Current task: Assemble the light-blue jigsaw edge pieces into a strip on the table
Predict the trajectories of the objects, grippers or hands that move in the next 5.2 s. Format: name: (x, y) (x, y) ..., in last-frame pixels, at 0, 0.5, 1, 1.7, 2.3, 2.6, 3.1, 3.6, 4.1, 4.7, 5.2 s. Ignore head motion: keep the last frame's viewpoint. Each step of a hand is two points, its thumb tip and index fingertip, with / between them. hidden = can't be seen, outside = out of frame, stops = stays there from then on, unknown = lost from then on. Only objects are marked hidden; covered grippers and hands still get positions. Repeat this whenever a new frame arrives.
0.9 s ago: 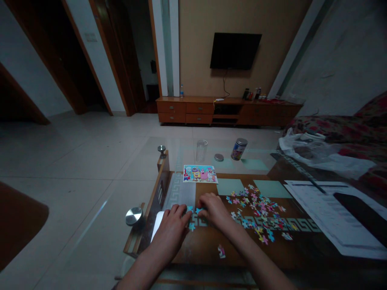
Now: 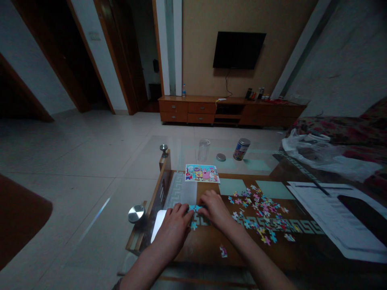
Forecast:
light-blue jigsaw edge piece: (198, 208) (196, 208) (196, 208) (202, 209) (202, 209) (202, 209) (202, 208) (199, 209) (199, 210) (208, 213) (205, 212)
left hand: (186, 225)/(195, 214) (186, 225)/(195, 214) (187, 224)/(195, 213) (198, 232)/(199, 212) (191, 224)/(196, 211) (192, 226)/(196, 211) (183, 212)/(189, 207) (186, 210)/(190, 211) (186, 208)/(193, 209) (187, 212)/(193, 210) (194, 222)/(200, 215)
right hand: (197, 211)/(199, 206) (196, 210)/(198, 206) (196, 208)/(197, 207) (204, 212)/(200, 204) (202, 213)/(201, 207) (203, 213)/(203, 207) (205, 208)/(202, 208) (202, 206)/(199, 207) (201, 206)/(199, 207) (213, 212)/(210, 207) (207, 211)/(207, 210)

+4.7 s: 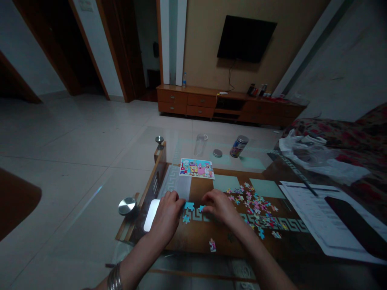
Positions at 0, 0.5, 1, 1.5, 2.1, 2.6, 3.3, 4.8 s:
left hand: (179, 207)/(186, 205) (186, 217)/(192, 210) (186, 217)/(192, 210) (185, 217)/(192, 211) (192, 228)/(200, 222) (192, 229)/(199, 221) (193, 229)/(200, 221) (166, 206)/(169, 203)
right hand: (205, 208)/(203, 203) (200, 206)/(200, 206) (197, 203)/(197, 203) (205, 201)/(203, 201) (206, 209)/(203, 207) (201, 202)/(198, 204) (203, 203)/(201, 204) (206, 205)/(203, 208)

